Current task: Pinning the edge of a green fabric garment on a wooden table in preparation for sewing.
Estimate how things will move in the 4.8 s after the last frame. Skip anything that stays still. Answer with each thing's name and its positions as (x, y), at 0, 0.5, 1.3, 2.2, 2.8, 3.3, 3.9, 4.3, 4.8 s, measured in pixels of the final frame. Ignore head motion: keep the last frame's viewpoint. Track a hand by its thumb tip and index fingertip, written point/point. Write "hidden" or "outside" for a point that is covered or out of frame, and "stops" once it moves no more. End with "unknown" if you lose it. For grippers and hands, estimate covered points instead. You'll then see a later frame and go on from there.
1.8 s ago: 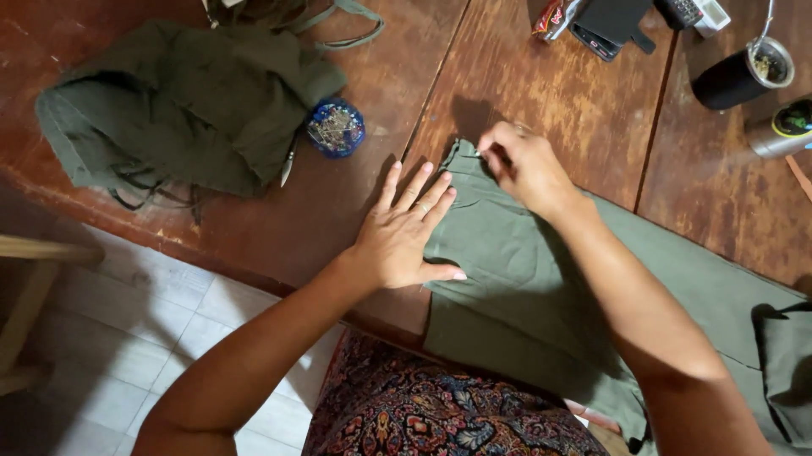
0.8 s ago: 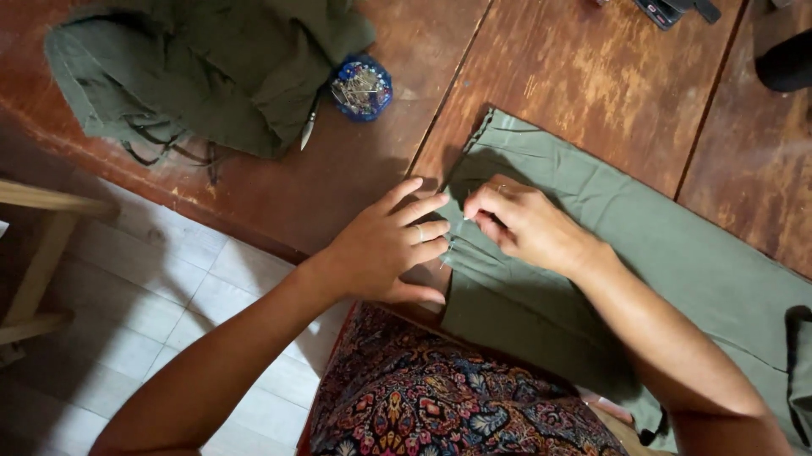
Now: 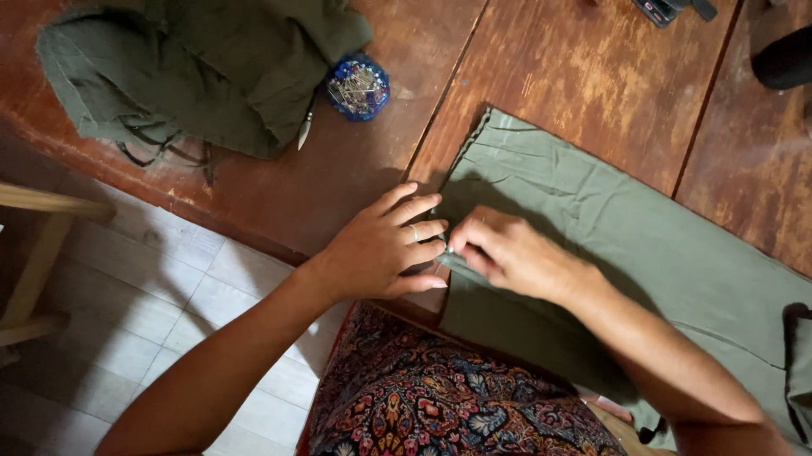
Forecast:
small white tailor's chalk: (450, 248) (465, 217) (471, 198) (484, 174) (493, 159) (507, 132) (512, 110) (608, 80) (688, 144)
left hand: (446, 282)/(442, 246) (444, 284)/(440, 245) (442, 289)/(442, 247) (484, 242)/(477, 199) (502, 234)/(490, 174) (523, 229)/(507, 153) (524, 231)/(505, 156) (475, 133)/(465, 89) (462, 115)/(454, 80)
right hand: (462, 250)/(461, 247) (471, 222)/(471, 213) (480, 203)/(480, 197) (492, 175)/(494, 167) (498, 157)/(504, 152) (519, 138)/(522, 126) (519, 119)/(524, 106) (625, 90)/(633, 79) (746, 176)/(759, 159)

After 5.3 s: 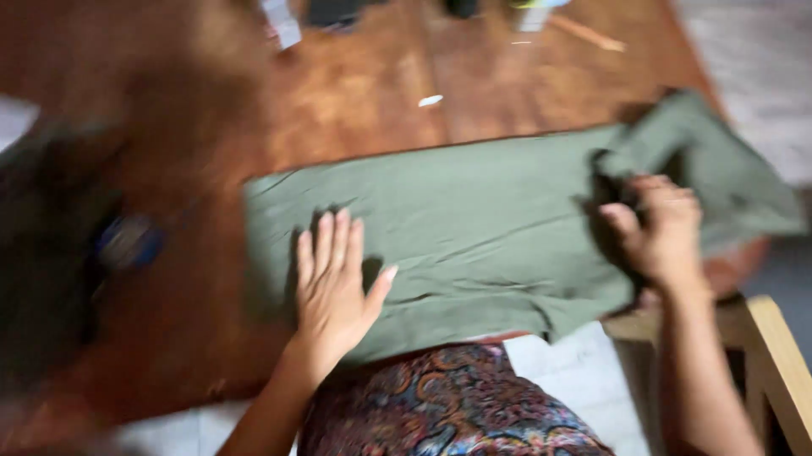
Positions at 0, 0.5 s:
left hand: (389, 272)/(354, 222) (408, 277)/(373, 221)
right hand: (607, 209)/(628, 183) (592, 228)/(621, 196)

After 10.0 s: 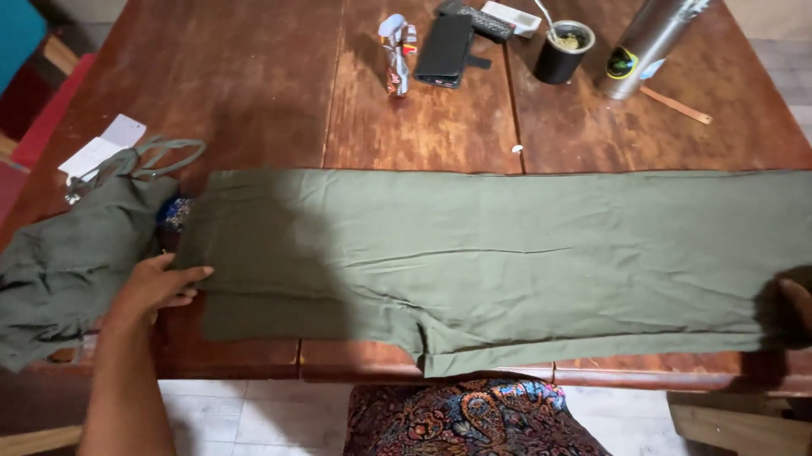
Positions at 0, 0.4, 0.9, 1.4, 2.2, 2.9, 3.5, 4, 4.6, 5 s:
green fabric trousers: (501, 263) (509, 269) (575, 264) (509, 284) (402, 289) (382, 290) (439, 287) (431, 301) (420, 307) (465, 284)
blue container of pins: (176, 213) (176, 213) (176, 213) (176, 213) (176, 213) (212, 211) (399, 174) stops
left hand: (210, 269)/(187, 262) (210, 271)/(176, 256) (304, 329)/(293, 311) (291, 329)/(285, 329) (277, 341)/(277, 339) (272, 336)/(264, 349) (286, 331)/(278, 311) (290, 320)/(280, 305) (285, 324)/(274, 307) (278, 311)/(281, 307)

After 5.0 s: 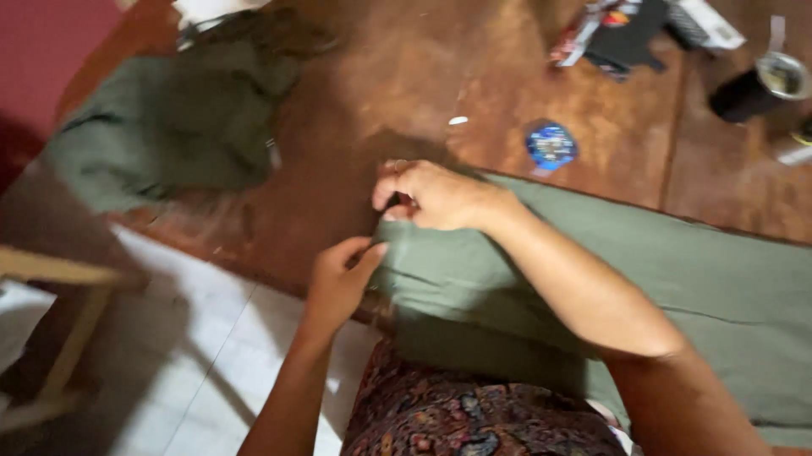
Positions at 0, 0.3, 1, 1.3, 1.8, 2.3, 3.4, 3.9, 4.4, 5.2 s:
green fabric trousers: (622, 304) (629, 306) (566, 304) (576, 307) (601, 302) (581, 302) (585, 304) stops
thin sewing pin: hidden hidden hidden hidden (413, 219) (376, 235) (378, 234) (385, 232) (385, 230) (391, 224)
right hand: (388, 217)/(381, 208) (551, 144)/(549, 134) (554, 146)/(560, 140) (563, 147)/(562, 136) (433, 201)/(422, 197) (381, 231)/(379, 224) (385, 231)/(384, 224) (392, 224)/(393, 217) (390, 225)/(391, 217) (397, 217)/(402, 218)

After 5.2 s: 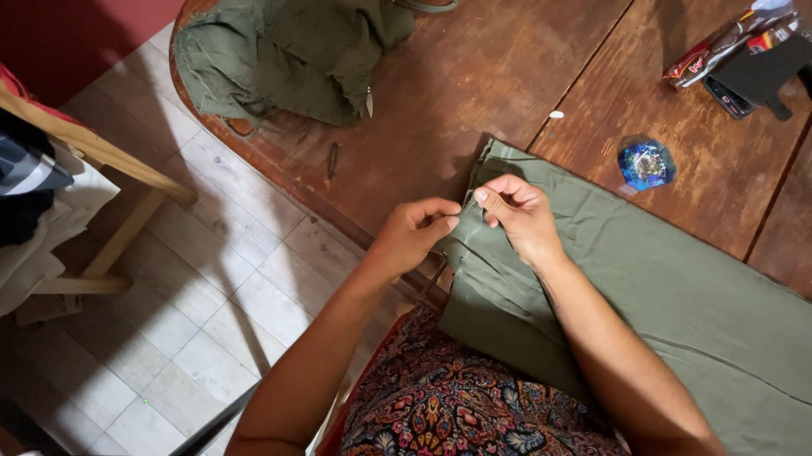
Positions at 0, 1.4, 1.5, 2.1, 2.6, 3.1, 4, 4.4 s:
thin sewing pin: (471, 196) (462, 209) (461, 208) (463, 203) (460, 204) (493, 170) hidden hidden
left hand: (454, 217)/(461, 204) (451, 239)/(447, 225) (451, 240)/(449, 223) (452, 240)/(452, 225) (454, 242)/(456, 227) (445, 244)/(444, 222) (468, 218)/(454, 192) (487, 194)/(459, 192)
right hand: (479, 191)/(482, 193) (460, 209)/(467, 213) (461, 208)/(468, 213) (466, 204)/(473, 212) (462, 205)/(469, 214) (502, 171)/(494, 187) (486, 183)/(471, 165) (484, 177)/(473, 170)

